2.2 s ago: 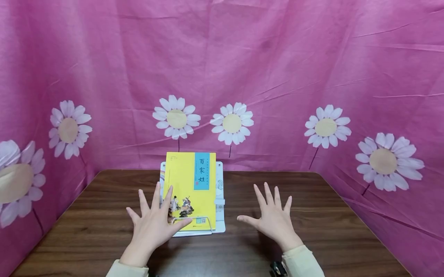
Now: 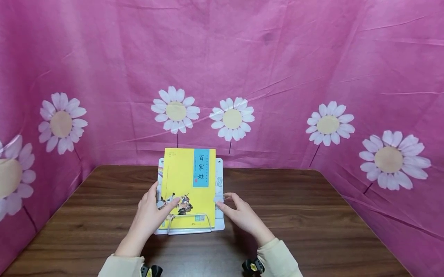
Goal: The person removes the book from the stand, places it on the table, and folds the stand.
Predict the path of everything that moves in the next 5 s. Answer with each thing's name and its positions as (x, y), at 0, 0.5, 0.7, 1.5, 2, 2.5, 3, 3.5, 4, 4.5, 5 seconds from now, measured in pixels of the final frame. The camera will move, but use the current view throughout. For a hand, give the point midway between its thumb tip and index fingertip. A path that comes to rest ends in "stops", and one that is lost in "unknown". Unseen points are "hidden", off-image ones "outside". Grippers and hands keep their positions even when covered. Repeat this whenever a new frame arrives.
left hand: (169, 191) (168, 192) (167, 193) (167, 197) (166, 197) (164, 199) (162, 199) (164, 200) (165, 199) (170, 200) (169, 199)
right hand: (224, 202) (223, 204) (223, 205) (223, 208) (224, 208) (223, 208) (224, 208) (224, 208) (227, 210) (222, 214) (221, 215)

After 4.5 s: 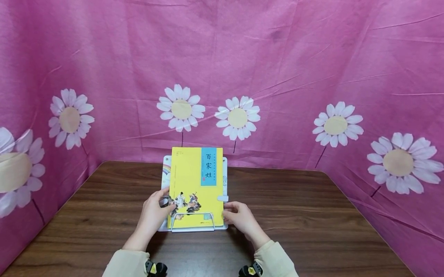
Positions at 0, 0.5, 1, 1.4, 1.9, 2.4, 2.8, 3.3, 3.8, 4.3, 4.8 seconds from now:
yellow book: (196, 186) (197, 186) (197, 186) (196, 185) (195, 186) (192, 185) (190, 185) stops
left hand: (174, 198) (173, 197) (172, 196) (171, 195) (171, 195) (167, 193) (165, 193) (164, 194) (163, 194) stops
right hand: (226, 213) (225, 214) (224, 215) (222, 216) (221, 215) (218, 215) (216, 215) stops

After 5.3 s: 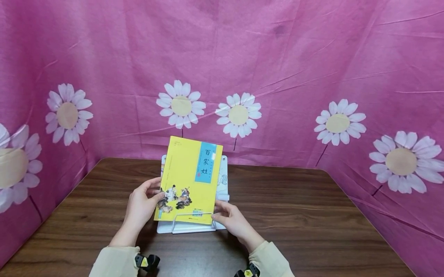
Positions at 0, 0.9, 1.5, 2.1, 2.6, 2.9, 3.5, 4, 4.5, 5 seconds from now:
yellow book: (191, 180) (192, 176) (195, 174) (197, 172) (201, 172) (204, 170) (211, 172) (216, 174) (219, 177) (221, 180)
left hand: (163, 187) (164, 182) (165, 179) (168, 178) (173, 179) (176, 178) (184, 181) (188, 184) (193, 188) (196, 191)
right hand: (214, 210) (215, 208) (217, 203) (225, 196) (233, 191) (237, 188) (245, 184) (249, 184) (251, 183) (253, 184)

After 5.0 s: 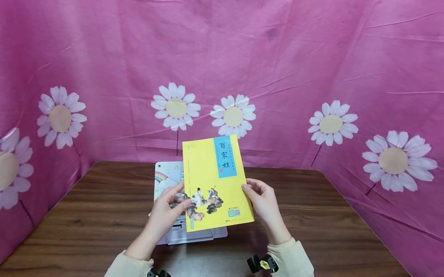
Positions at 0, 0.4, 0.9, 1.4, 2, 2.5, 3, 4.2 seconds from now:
yellow book: (215, 182) (215, 184) (215, 185) (215, 185) (218, 189) (220, 191) (224, 193) (239, 198)
left hand: (191, 193) (191, 195) (191, 195) (191, 194) (195, 196) (197, 197) (201, 199) (215, 205)
right hand: (248, 185) (248, 186) (247, 187) (246, 188) (248, 190) (250, 189) (253, 190) (268, 192)

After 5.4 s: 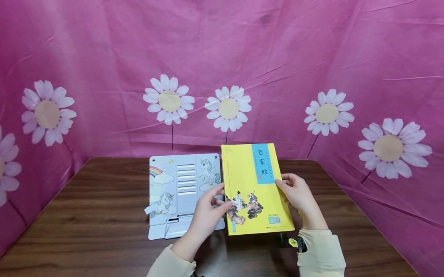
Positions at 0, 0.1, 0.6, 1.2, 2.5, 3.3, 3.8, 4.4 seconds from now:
yellow book: (254, 188) (256, 187) (258, 188) (259, 192) (257, 195) stops
left hand: (234, 194) (235, 194) (238, 195) (239, 199) (237, 201) stops
right hand: (283, 181) (285, 181) (287, 181) (287, 185) (285, 189) (284, 191) stops

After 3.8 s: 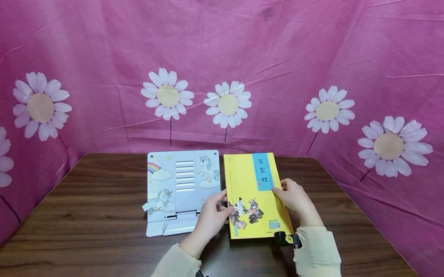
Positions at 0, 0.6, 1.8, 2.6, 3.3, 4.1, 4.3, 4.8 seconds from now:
yellow book: (255, 194) (255, 195) (254, 197) (254, 199) (254, 201) (257, 204) (258, 205) (260, 208)
left hand: (235, 201) (236, 202) (235, 203) (235, 205) (236, 206) (238, 208) (240, 210) (242, 214)
right hand: (283, 190) (282, 191) (281, 194) (281, 195) (281, 198) (284, 201) (285, 202) (287, 204)

